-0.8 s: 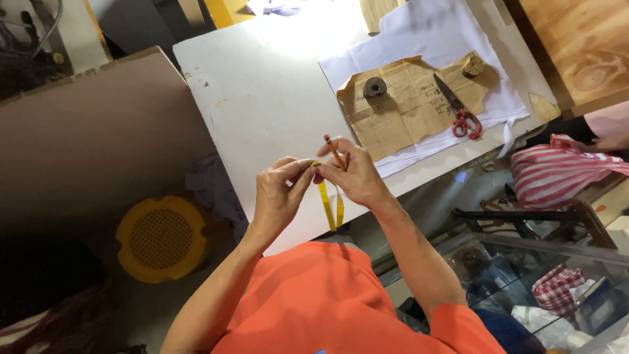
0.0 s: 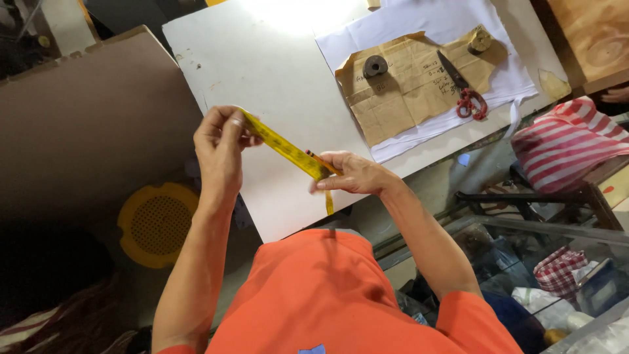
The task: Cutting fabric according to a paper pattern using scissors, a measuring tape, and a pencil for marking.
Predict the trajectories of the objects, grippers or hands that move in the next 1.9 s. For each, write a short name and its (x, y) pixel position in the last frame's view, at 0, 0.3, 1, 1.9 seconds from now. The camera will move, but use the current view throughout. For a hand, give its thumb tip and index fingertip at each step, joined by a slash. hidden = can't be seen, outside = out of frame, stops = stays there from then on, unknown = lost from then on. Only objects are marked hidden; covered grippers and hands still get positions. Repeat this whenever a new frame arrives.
yellow measuring tape: (288, 149) (263, 137) (248, 155) (270, 159)
orange pencil: (324, 163) (334, 156) (356, 170) (349, 166)
left hand: (239, 115)/(245, 117) (177, 100)/(176, 98) (133, 118)/(140, 111) (159, 117)/(141, 110)
right hand: (314, 190)/(309, 178) (328, 172)/(330, 175) (353, 193)/(353, 196) (347, 185)/(346, 194)

